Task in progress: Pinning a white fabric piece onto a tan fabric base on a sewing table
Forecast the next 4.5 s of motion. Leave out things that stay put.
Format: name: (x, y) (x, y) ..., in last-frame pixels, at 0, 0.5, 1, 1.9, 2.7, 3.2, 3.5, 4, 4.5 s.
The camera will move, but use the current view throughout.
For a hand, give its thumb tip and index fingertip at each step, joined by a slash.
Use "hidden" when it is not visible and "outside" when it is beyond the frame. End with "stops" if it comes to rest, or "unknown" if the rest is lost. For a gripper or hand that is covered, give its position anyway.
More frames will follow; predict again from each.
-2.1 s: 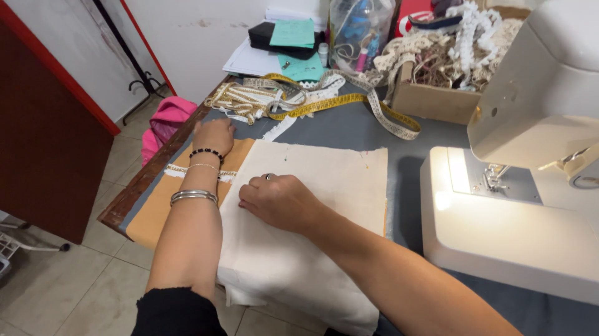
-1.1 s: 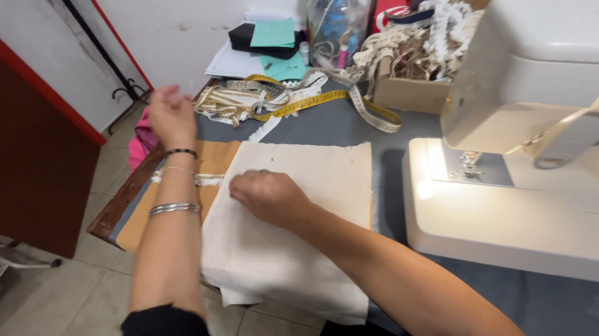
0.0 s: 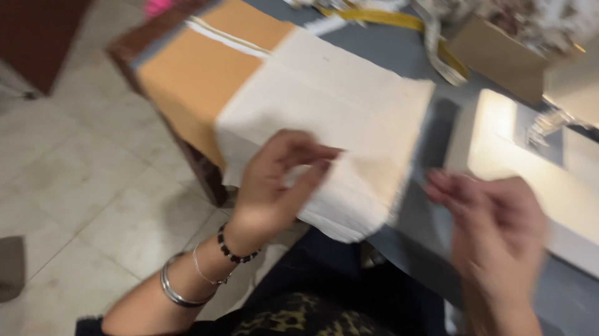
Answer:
white fabric piece: (323, 126) (321, 136) (309, 137) (306, 133) (311, 135) (314, 135) (310, 137) (307, 143) (303, 132)
left hand: (325, 166)/(316, 146) (233, 152)/(224, 151) (220, 147)/(219, 150) (221, 133)/(216, 138) (365, 228)/(376, 186) (379, 258)/(388, 213) (366, 242)/(380, 214) (370, 246)/(376, 222) (381, 230)/(376, 201)
right hand: (465, 189)/(470, 190) (393, 273)/(376, 270) (357, 253)/(351, 238) (348, 249)/(347, 243) (345, 255)/(346, 254) (343, 271)/(373, 290) (331, 279)/(344, 289) (362, 320)/(349, 287) (424, 202)/(403, 196)

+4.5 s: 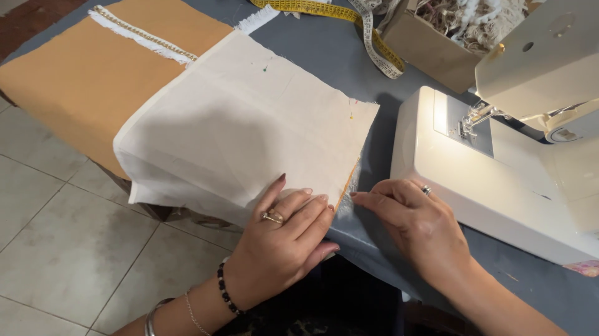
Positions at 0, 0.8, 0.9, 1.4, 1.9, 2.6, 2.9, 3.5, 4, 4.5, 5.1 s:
white fabric piece: (245, 135) (242, 119) (242, 120) (243, 119) (243, 119) (246, 119) (248, 119) (251, 123) (254, 121) (267, 126) (271, 134)
single sewing pin: (350, 193) (346, 199) (345, 200) (341, 202) (338, 202) (340, 200) (337, 198) (336, 200) (332, 195) (344, 202) (344, 202)
left hand: (340, 242)/(331, 210) (329, 247)/(330, 202) (328, 248)/(331, 202) (327, 252)/(332, 202) (325, 254)/(331, 204) (326, 243)/(330, 203) (327, 243)/(331, 207) (330, 238)/(330, 200) (329, 244)/(330, 204) (338, 257)/(342, 193) (340, 267)/(349, 203)
right hand: (378, 203)/(357, 198) (362, 202)/(351, 197) (361, 205)/(350, 198) (356, 207)/(347, 199) (349, 205)/(346, 201) (350, 202)/(348, 201) (347, 201)/(345, 200) (346, 202)/(344, 202) (342, 197)/(343, 197) (362, 211)/(368, 200) (365, 224)/(370, 208)

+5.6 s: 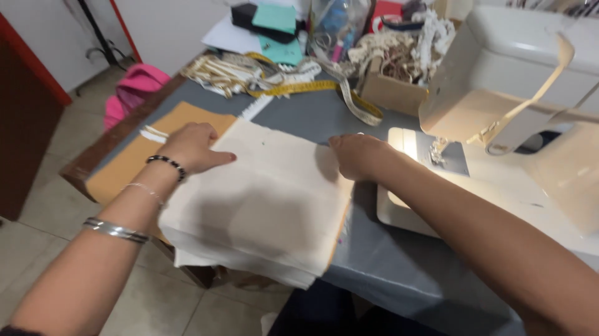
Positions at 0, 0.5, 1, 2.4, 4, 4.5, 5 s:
white fabric piece: (262, 201) (263, 205) (268, 172) (261, 150) (445, 129) stops
tan fabric with fringe trim: (150, 159) (181, 175) (185, 150) (167, 137) hidden hidden (172, 133)
left hand: (233, 158)/(216, 139) (219, 135)/(227, 114) (213, 75)/(200, 71) (168, 222)/(208, 206) unknown
right hand: (344, 166)/(337, 146) (336, 172)/(338, 153) (353, 81)/(349, 91) (329, 252)/(311, 232) unknown

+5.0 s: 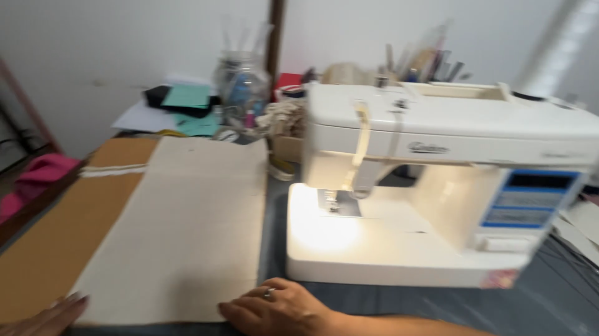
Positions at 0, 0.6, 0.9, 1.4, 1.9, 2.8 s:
white fabric piece: (187, 229) (187, 229) (180, 215) (170, 186) (177, 238) (198, 244)
tan fabric with fringe trim: (80, 219) (80, 219) (70, 233) (63, 214) (44, 248) (52, 220)
left hand: outside/(82, 301) outside/(117, 293) (169, 286)/(182, 271) (153, 242)/(164, 239) (199, 321)/(214, 303) (172, 186)/(171, 169)
right hand: (236, 314)/(222, 306) (218, 306)/(199, 301) (214, 308)/(201, 297) outside outside unknown

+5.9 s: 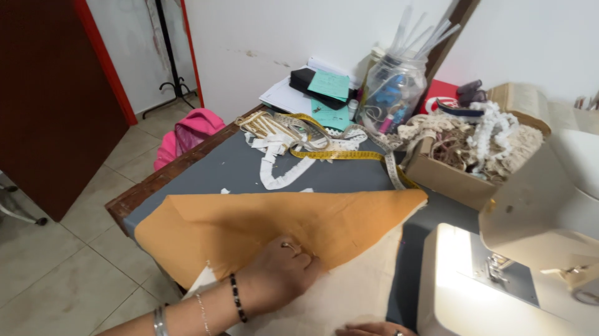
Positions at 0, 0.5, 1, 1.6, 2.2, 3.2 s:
white fabric piece: (346, 294) (366, 311) (235, 310) (224, 306) (228, 304) (312, 285)
tan fabric with fringe trim: (253, 229) (243, 240) (277, 255) (263, 251) (265, 249) (232, 238)
left hand: (323, 261)/(305, 271) (318, 281)/(312, 293) (320, 300)/(341, 299) (329, 315)/(341, 318) (333, 315)/(341, 319) (268, 119)/(266, 119)

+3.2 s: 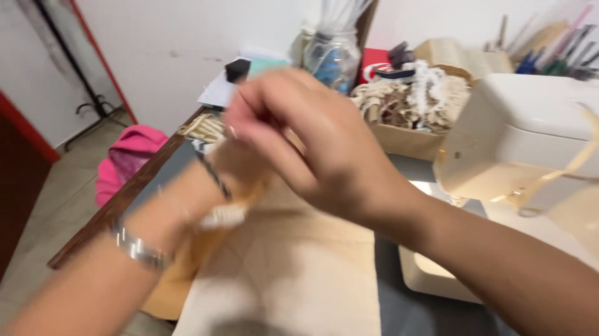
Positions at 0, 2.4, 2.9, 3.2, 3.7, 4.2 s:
white fabric piece: (295, 266) (284, 234) (287, 226) stops
tan fabric with fringe trim: (201, 247) (180, 184) (174, 216) stops
pair of sewing pins: hidden hidden (369, 276) (368, 270) (360, 283) (337, 304)
left hand: (204, 116)/(200, 116) (288, 168)/(278, 143) (372, 322)/(359, 268) (377, 294)/(374, 279) (349, 306)/(351, 298) (322, 318)/(326, 318)
right hand: (245, 129)/(252, 133) (359, 320)/(361, 320) (377, 274)/(373, 277) (379, 275)/(374, 276) (371, 282)/(368, 280) (345, 313)/(341, 305)

